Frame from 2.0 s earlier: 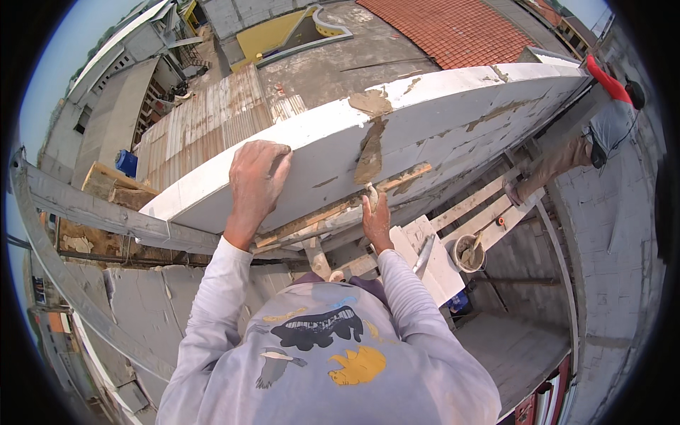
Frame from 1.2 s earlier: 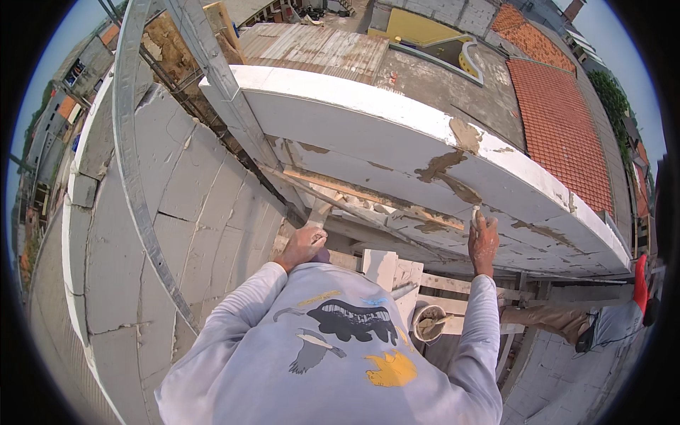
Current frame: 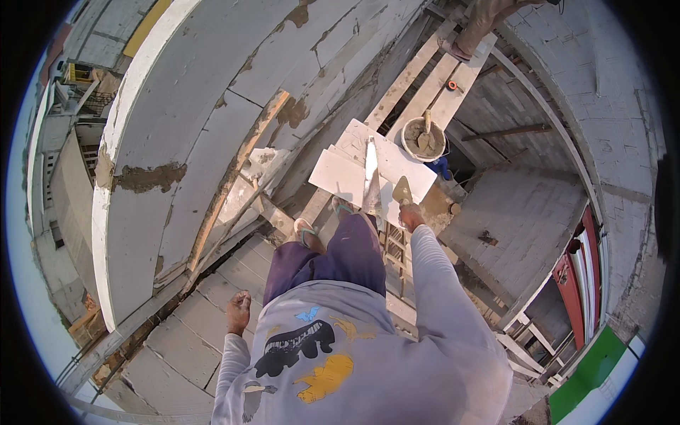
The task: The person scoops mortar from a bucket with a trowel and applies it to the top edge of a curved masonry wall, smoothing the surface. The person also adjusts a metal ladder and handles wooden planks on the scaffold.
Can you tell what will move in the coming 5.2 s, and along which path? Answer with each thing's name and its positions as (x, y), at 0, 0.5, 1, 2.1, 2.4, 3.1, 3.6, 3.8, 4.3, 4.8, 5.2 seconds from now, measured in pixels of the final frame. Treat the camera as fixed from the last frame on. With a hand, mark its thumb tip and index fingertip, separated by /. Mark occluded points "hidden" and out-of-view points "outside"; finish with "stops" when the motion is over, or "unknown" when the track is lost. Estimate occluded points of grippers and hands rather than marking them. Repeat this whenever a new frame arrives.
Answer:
pointed masonry trowel with wooden handle: (403, 195) (422, 143) stops
thin white string line: hidden hidden hidden (103, 349) (105, 346) (111, 349) (116, 334) (115, 330) (92, 319) (144, 357) (87, 323)
left hand: (247, 296)/(246, 294) (247, 286)/(245, 287) (253, 277)/(254, 278) (111, 353)/(106, 364) (108, 365)/(104, 356) (112, 374)/(107, 364) (143, 370)/(140, 358) (131, 378)/(129, 368) (98, 352)/(95, 336) (126, 349)/(126, 340) (100, 369)/(95, 361)
right hand: (397, 207)/(397, 208) (415, 154)/(419, 154) (410, 167)/(413, 164) (95, 340)/(94, 332) (101, 339)/(103, 330) (101, 337)/(108, 328) (100, 319)/(101, 307) (101, 314)/(100, 306) (81, 303)/(82, 304) (160, 361)/(157, 378) (98, 322)/(82, 323)

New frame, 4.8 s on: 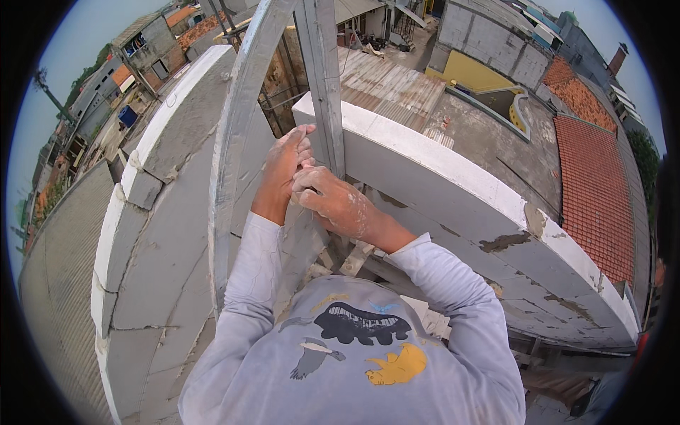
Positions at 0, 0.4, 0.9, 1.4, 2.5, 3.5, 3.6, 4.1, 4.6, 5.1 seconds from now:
thin white string line: (305, 167) (368, 87) (362, 48) (356, 79) hidden (441, 98) (440, 97) (430, 94) (438, 94) (355, 73)
left hand: (302, 127)/(313, 131) (276, 59)/(287, 55) (267, 51)/(278, 45) (249, 71)/(261, 63) (237, 85)/(244, 70) (301, 57)/(298, 70) (307, 54)/(305, 77) (309, 59)/(303, 80) (305, 66)/(300, 75) (341, 64)/(321, 47)
right hand: (314, 204)/(295, 197) (373, 113)/(379, 83) (380, 59)/(371, 53) (383, 83)/(374, 72) (319, 49)/(307, 55) (278, 98)/(284, 95) (278, 100)/(285, 97) (277, 101)/(285, 95) (282, 104)/(291, 96) (369, 99)/(375, 97)

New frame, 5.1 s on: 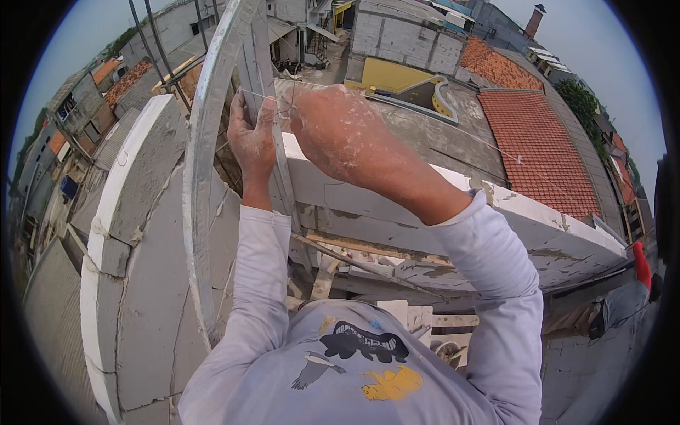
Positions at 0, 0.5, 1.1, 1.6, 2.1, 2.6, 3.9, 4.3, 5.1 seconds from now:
thin white string line: (285, 104) (304, 86) (299, 76) (289, 89) (273, 92) (265, 86) (235, 104) (239, 116) (261, 122)
left hand: (270, 99)/(247, 85) (270, 103)/(250, 91) (277, 110)/(247, 102) (241, 81)/(250, 71) (229, 86)/(236, 76) (231, 80)/(239, 67) (237, 92)/(237, 76) (253, 79)/(250, 64) (239, 82)/(234, 70)
right hand: (304, 126)/(309, 123) (334, 75)/(340, 83) (302, 61)/(308, 64) (266, 39)/(258, 35) (245, 35)/(227, 19) (274, 56)/(281, 52) (167, 108)/(182, 96) (220, 165)/(209, 159) (200, 128)/(191, 110)

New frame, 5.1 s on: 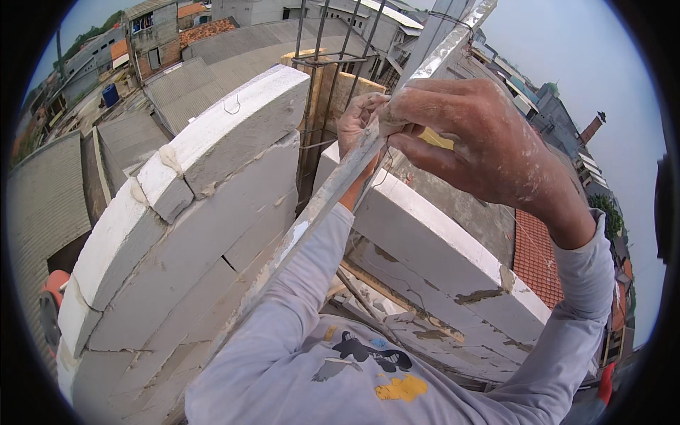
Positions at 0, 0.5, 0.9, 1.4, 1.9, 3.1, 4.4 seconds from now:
thin white string line: (382, 151) (423, 115) (432, 95) (418, 137) hidden (385, 135) (385, 135)
left hand: (389, 109)/(386, 95) (398, 110)/(398, 103) (400, 111)/(399, 103) (398, 111)/(396, 101) (385, 120)/(377, 102) (372, 134)/(361, 117) (374, 237)/(369, 221)
right hand: (395, 145)/(395, 125) (368, 159)/(363, 149) (398, 96)/(393, 88) (387, 177)/(385, 173) (364, 106)/(372, 82) (404, 381)/(406, 376) (416, 175)/(412, 167)

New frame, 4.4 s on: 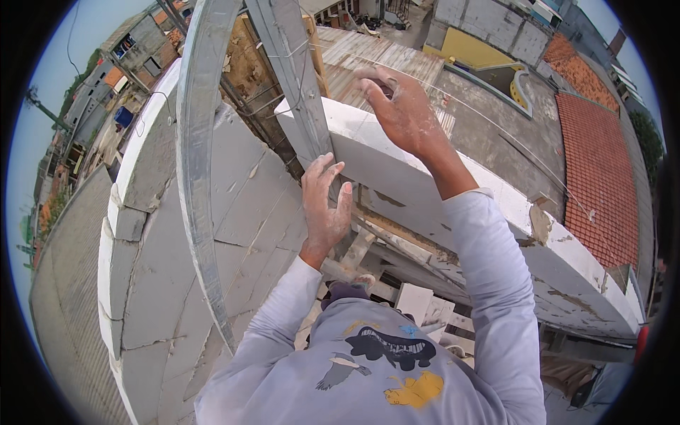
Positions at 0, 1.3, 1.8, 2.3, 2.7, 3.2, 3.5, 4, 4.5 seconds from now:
thin white string line: (345, 62) (345, 62) (345, 62) (345, 62) (345, 62) (345, 62) (498, 130) (467, 156) (500, 155)
left hand: (349, 185)/(340, 166) (309, 227)/(307, 218) (308, 229)/(308, 221) (349, 201)/(349, 185) (442, 180)/(455, 167) (499, 204)/(509, 184) (537, 173)/(544, 154) (513, 180)/(521, 182) (525, 187)/(533, 180)
right hand: (374, 97)/(374, 88) (295, 42)/(304, 31) (294, 54)/(304, 42) (372, 92)/(399, 64) (450, 296)/(465, 285) (400, 368)/(397, 369) (410, 356)/(409, 356) (411, 359)/(407, 360) (411, 349)/(409, 349)

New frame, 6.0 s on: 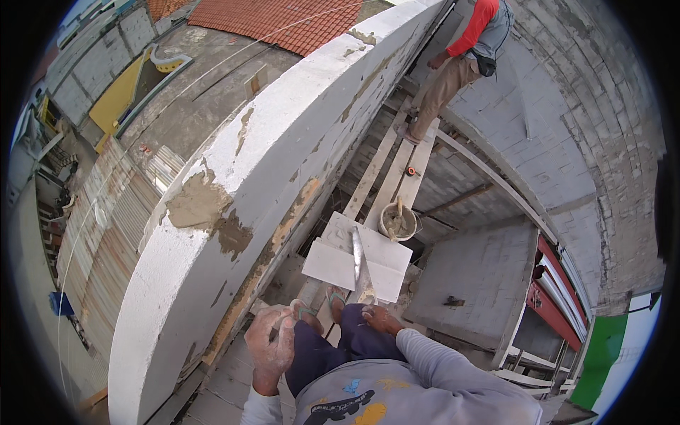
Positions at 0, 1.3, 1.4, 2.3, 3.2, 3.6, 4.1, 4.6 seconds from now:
left hand: (290, 321)/(286, 311) (305, 291)/(302, 274) (297, 254)/(273, 216) (118, 289)/(95, 255) (152, 327)/(134, 308) (260, 343)/(253, 333) (286, 371)/(280, 369) (267, 324)/(264, 323)
right hand: (363, 314)/(362, 310) (371, 305)/(371, 305) (378, 303)/(379, 302) (378, 276)/(377, 275) (391, 283)/(389, 282) (376, 329)/(374, 326) (359, 310)/(364, 306) (325, 262)/(324, 254)

